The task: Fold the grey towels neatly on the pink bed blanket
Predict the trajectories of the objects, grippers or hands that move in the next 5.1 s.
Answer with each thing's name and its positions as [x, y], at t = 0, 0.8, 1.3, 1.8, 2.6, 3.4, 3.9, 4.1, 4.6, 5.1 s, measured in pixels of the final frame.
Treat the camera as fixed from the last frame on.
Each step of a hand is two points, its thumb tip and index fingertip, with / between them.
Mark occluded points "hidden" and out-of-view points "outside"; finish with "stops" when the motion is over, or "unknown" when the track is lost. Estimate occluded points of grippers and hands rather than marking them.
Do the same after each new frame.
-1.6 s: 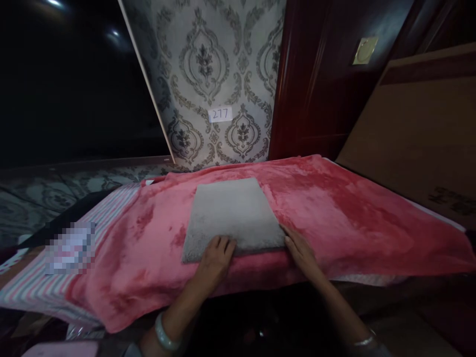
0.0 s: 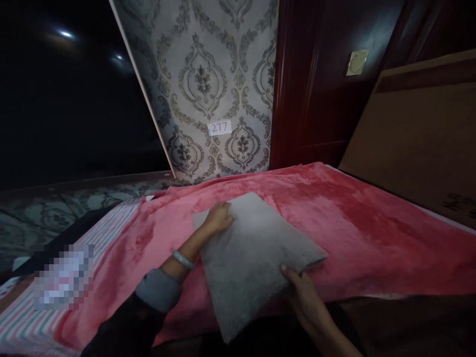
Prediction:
folded grey towel: [251, 256] [246, 237] [257, 226] [257, 229] [243, 231] stops
right hand: [280, 263]/[278, 257] [289, 246]/[285, 244] [305, 216]/[305, 216] [297, 221]/[298, 219] [273, 206]/[277, 193] [263, 223]/[267, 209] [272, 239]/[272, 224] [261, 247]/[261, 229] [262, 251]/[261, 232] [265, 203]/[265, 193]

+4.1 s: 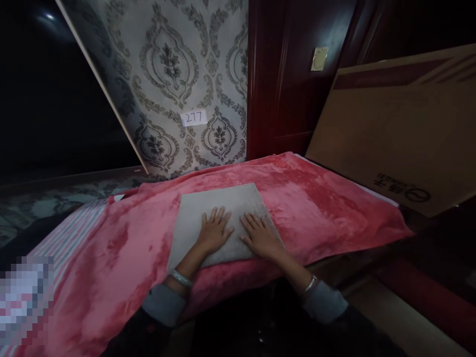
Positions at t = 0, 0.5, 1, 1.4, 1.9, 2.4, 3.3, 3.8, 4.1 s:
left hand: [231, 228]/[230, 213] [201, 221]/[196, 209] [224, 201]/[223, 191] [226, 201]/[221, 194] [193, 203]/[190, 200] [240, 230]/[235, 214] [190, 236]/[182, 226] [243, 244]/[241, 227] [213, 247]/[210, 231]
right hand: [241, 235]/[241, 218] [242, 238]/[240, 221] [243, 194]/[242, 185] [239, 202]/[239, 194] [240, 202]/[240, 194] [241, 212]/[239, 201] [242, 218]/[239, 206] [255, 233]/[244, 220] [255, 233]/[244, 220]

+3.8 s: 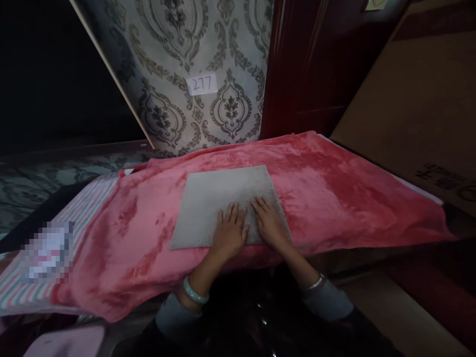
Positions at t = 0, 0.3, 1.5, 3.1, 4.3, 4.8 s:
left hand: [247, 227]/[246, 210] [215, 227]/[213, 211] [201, 200]/[196, 189] [187, 190]/[186, 192] [184, 201]/[182, 201] [181, 208]/[181, 204]
right hand: [260, 217]/[250, 203] [260, 217]/[250, 204] [250, 204]/[248, 191] [264, 183]/[262, 184] [265, 199]/[264, 200] [267, 205]/[265, 204]

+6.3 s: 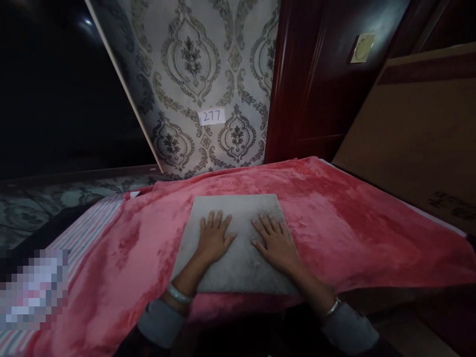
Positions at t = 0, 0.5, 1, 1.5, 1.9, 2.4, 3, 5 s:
left hand: [232, 233]/[228, 216] [205, 214]/[198, 205] [229, 207]/[223, 200] [212, 202]/[203, 197] [213, 203]/[204, 198] [195, 217]/[192, 209] [193, 216]/[190, 208] [241, 216]/[232, 207]
right hand: [253, 240]/[252, 222] [253, 225]/[252, 211] [248, 217]/[250, 205] [249, 214]/[251, 203] [249, 215]/[251, 203] [280, 227]/[281, 212] [277, 223]/[276, 228] unknown

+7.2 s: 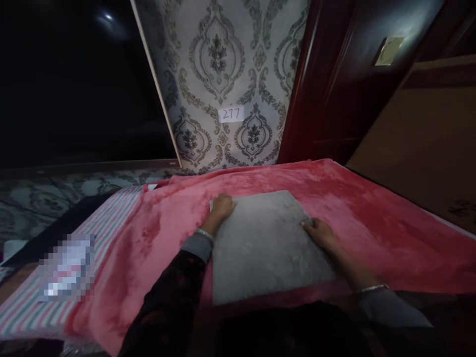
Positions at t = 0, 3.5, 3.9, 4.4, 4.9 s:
folded grey towel: [264, 244] [271, 225] [275, 222] stops
left hand: [237, 203]/[233, 200] [230, 230]/[228, 232] [250, 255]/[246, 228] [262, 259]/[266, 252] [261, 256]/[264, 251]

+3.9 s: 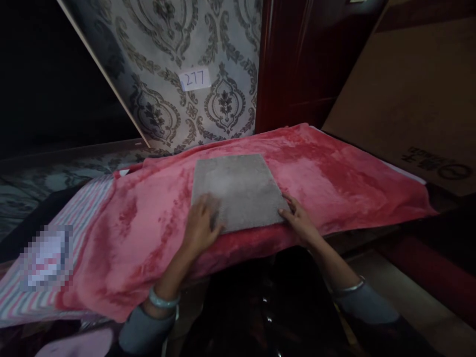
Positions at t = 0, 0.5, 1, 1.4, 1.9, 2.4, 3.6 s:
left hand: [223, 222]/[218, 200] [234, 225]/[239, 218] [233, 222]/[237, 218] [233, 223]/[236, 218] [232, 219]/[235, 218] [207, 230]/[218, 214] [187, 235]/[201, 214]
right hand: [277, 209]/[279, 195] [276, 220]/[268, 213] [279, 219]/[267, 209] [273, 221]/[268, 211] [264, 221]/[260, 210] [286, 219]/[274, 200] [291, 217]/[272, 202]

